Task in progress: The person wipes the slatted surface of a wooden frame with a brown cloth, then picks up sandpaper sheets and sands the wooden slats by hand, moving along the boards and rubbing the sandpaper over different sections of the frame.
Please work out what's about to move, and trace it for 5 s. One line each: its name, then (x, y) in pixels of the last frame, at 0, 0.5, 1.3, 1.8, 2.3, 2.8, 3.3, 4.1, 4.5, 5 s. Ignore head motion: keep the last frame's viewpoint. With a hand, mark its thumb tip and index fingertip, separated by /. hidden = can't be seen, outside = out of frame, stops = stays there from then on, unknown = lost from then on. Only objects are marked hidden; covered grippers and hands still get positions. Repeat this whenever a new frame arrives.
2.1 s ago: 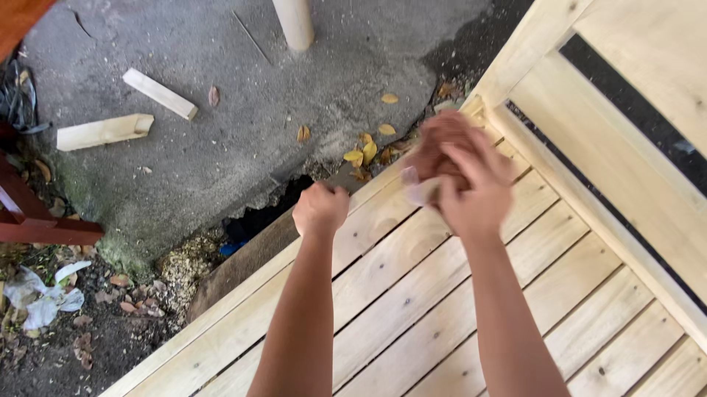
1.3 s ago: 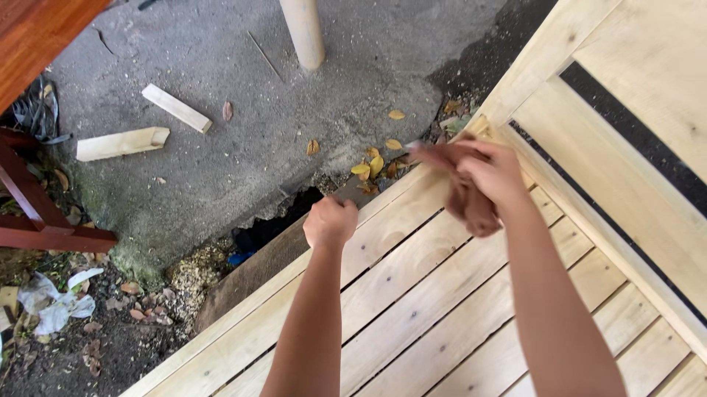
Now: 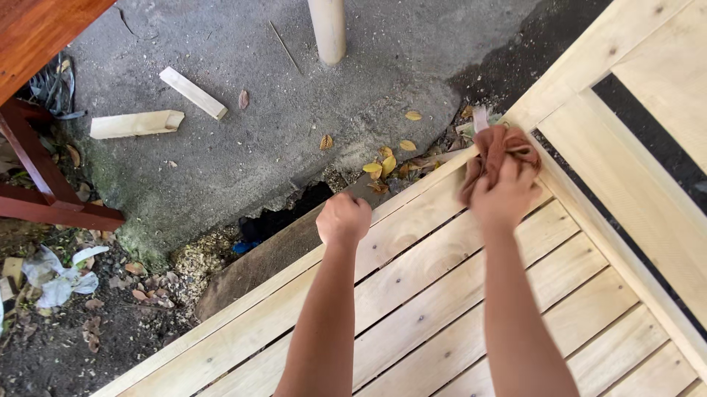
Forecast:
brown cloth: (497, 157) (373, 182) (294, 268) (517, 19) (447, 240) (362, 295) (473, 65) outside (444, 128) (627, 339)
left hand: (357, 201)/(354, 205) (311, 190)/(315, 184) (194, 267)/(196, 253) (253, 235)/(257, 226) (235, 238)/(242, 228) (274, 228)/(278, 221) (270, 236)/(270, 230) (375, 203)/(369, 192) (374, 204)/(365, 199) (365, 198)/(355, 192)
right hand: (487, 168)/(512, 133) (409, 151)/(404, 139) (309, 300)/(290, 294) (484, 94)/(491, 67) (460, 229)/(452, 220) (390, 281)/(387, 272) (446, 141)/(461, 122) outside (456, 161)/(478, 134) (606, 348)/(663, 339)

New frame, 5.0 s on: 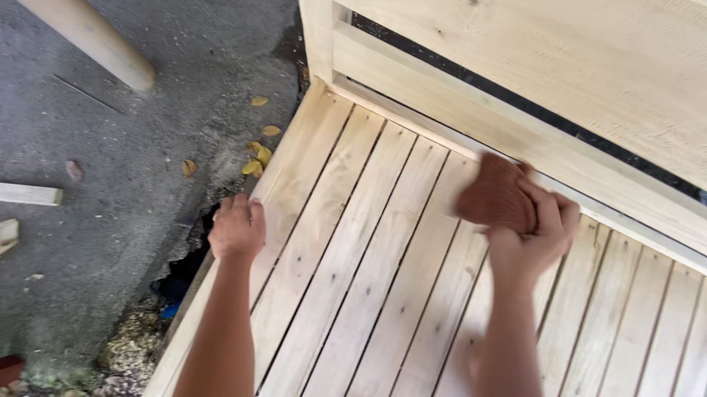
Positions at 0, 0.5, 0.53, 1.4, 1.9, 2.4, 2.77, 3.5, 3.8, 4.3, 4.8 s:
brown cloth: (497, 196) (115, 78) (50, 82) (319, 300) (319, 300) (319, 300) hidden hidden hidden hidden hidden
left hand: (256, 201)/(247, 201) (273, 211)/(249, 203) (275, 213)/(250, 204) (151, 171)/(125, 155) (134, 197)/(81, 168) (93, 243)/(9, 225) outside outside outside outside outside
right hand: (486, 213)/(512, 183) (199, 144)/(200, 102) (186, 143)/(180, 98) (137, 126)/(100, 70) (112, 161)/(90, 107) (135, 134)/(105, 88) (108, 347)/(48, 350) outside outside outside outside

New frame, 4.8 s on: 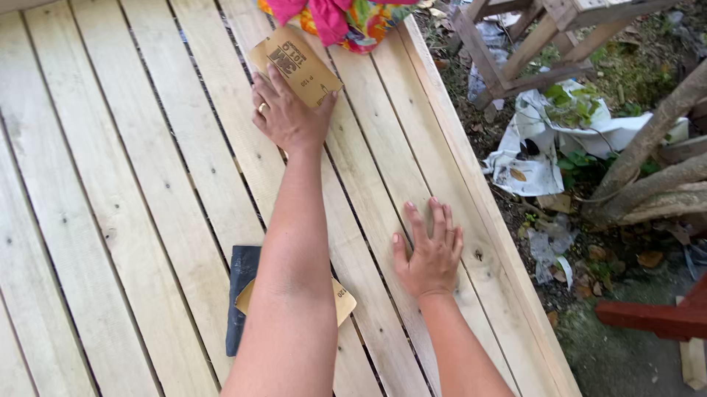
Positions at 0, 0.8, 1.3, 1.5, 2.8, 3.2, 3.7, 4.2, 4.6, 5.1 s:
folded tan and black sandpaper sheet: (295, 68) (276, 54) (258, 59) (242, 59) (270, 262) (284, 181) (295, 240) (114, 275) outside outside
stack of black and tan sandpaper sheets: (252, 298) (252, 298) (252, 298) (252, 298) (337, 293) (398, 203) (418, 147) (418, 147) hidden hidden
left hand: (335, 99)/(266, 66) (313, 88)/(244, 65) (268, 80)/(240, 72) (243, 89)/(241, 94) (276, 274)/(290, 266) (294, 212)/(301, 196) (301, 256)/(307, 244) (112, 320)/(116, 317) outside outside
right hand: (395, 234)/(408, 201) (380, 243)/(395, 208) (376, 252)/(390, 217) (380, 251)/(394, 216) (339, 278)/(349, 245) (410, 203)/(412, 190) (323, 251)/(299, 222) (134, 250)/(136, 194) (6, 313)/outside outside

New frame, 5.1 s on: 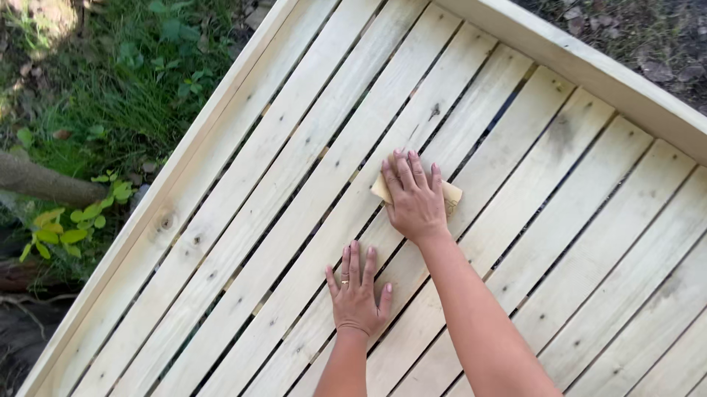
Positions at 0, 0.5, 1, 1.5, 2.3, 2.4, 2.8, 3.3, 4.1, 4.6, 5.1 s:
folded tan and black sandpaper sheet: (416, 191) (424, 198) (423, 207) (428, 214) (431, 160) (429, 163) (431, 164) (434, 156) (395, 143) (229, 215) (289, 196)
left hand: (387, 285)/(370, 247) (394, 294)/(376, 257) (332, 195)/(316, 161) (328, 162)/(313, 128) (327, 182)/(312, 144) (328, 185)/(313, 146) (328, 185)/(313, 147) (336, 176)/(319, 137) (343, 157)/(309, 130) (247, 218)/(231, 196) (316, 196)/(293, 174)
right hand: (393, 193)/(393, 156) (394, 207)/(406, 160) (394, 219)/(404, 173) (399, 228)/(407, 182) (399, 159)/(423, 124) (399, 159)/(422, 125) (400, 162)/(423, 128) (404, 153)/(426, 118) (387, 138)/(390, 126) (462, 124)/(469, 108) (467, 150)/(472, 103)

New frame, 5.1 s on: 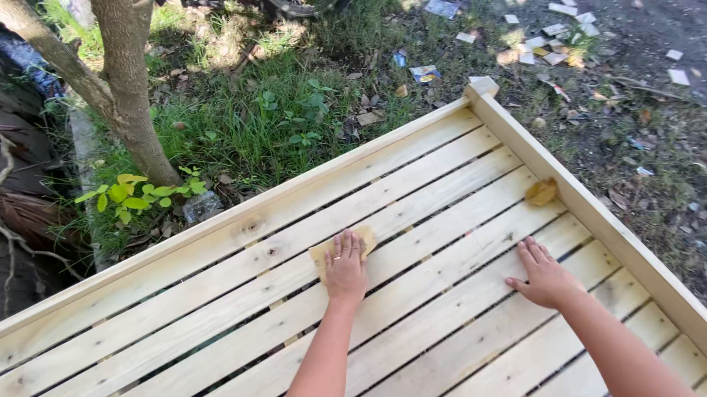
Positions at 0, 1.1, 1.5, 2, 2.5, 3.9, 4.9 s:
folded tan and black sandpaper sheet: (342, 249) (428, 322) (435, 321) (298, 334) (535, 213) (420, 285) (471, 230)
yellow-brown dry leaf: (541, 192) (544, 191) outside hidden hidden hidden hidden
left hand: (365, 260)/(355, 233) (448, 339)/(435, 300) (457, 337)/(442, 298) (323, 336)/(312, 311) (544, 235)/(542, 209) (444, 299)/(439, 270) (479, 247)/(476, 220)
right hand: (506, 280)/(520, 243) (510, 226)/(513, 205) (592, 228)/(617, 205) (545, 277)/(557, 253) (545, 288)/(558, 261) stops

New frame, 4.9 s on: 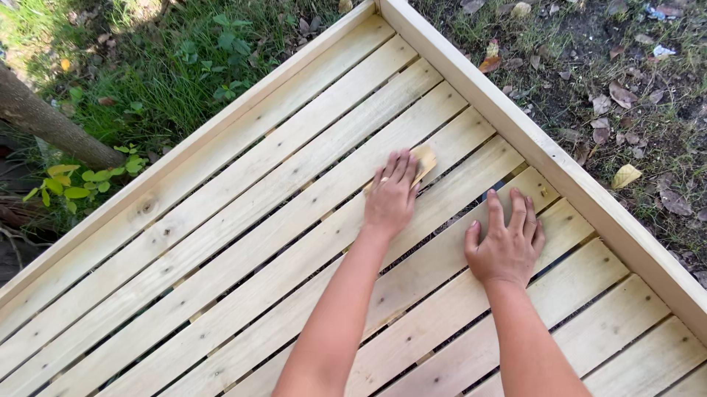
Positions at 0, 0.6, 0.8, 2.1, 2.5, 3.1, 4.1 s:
folded tan and black sandpaper sheet: (402, 171) (438, 161) (394, 190) (377, 279) (452, 179) (471, 161) (479, 165)
left hand: (412, 189)/(406, 159) (453, 180)/(446, 149) (407, 208)/(404, 178) (390, 301)/(392, 261) (462, 202)/(466, 166) (478, 188)/(479, 152) (478, 189)/(476, 153)
right hand: (477, 224)/(492, 192) (478, 225)/(493, 192) (481, 222)/(495, 190) (500, 219)/(510, 189) (496, 218)/(512, 190) (491, 218)/(525, 190) (486, 216)/(516, 188)

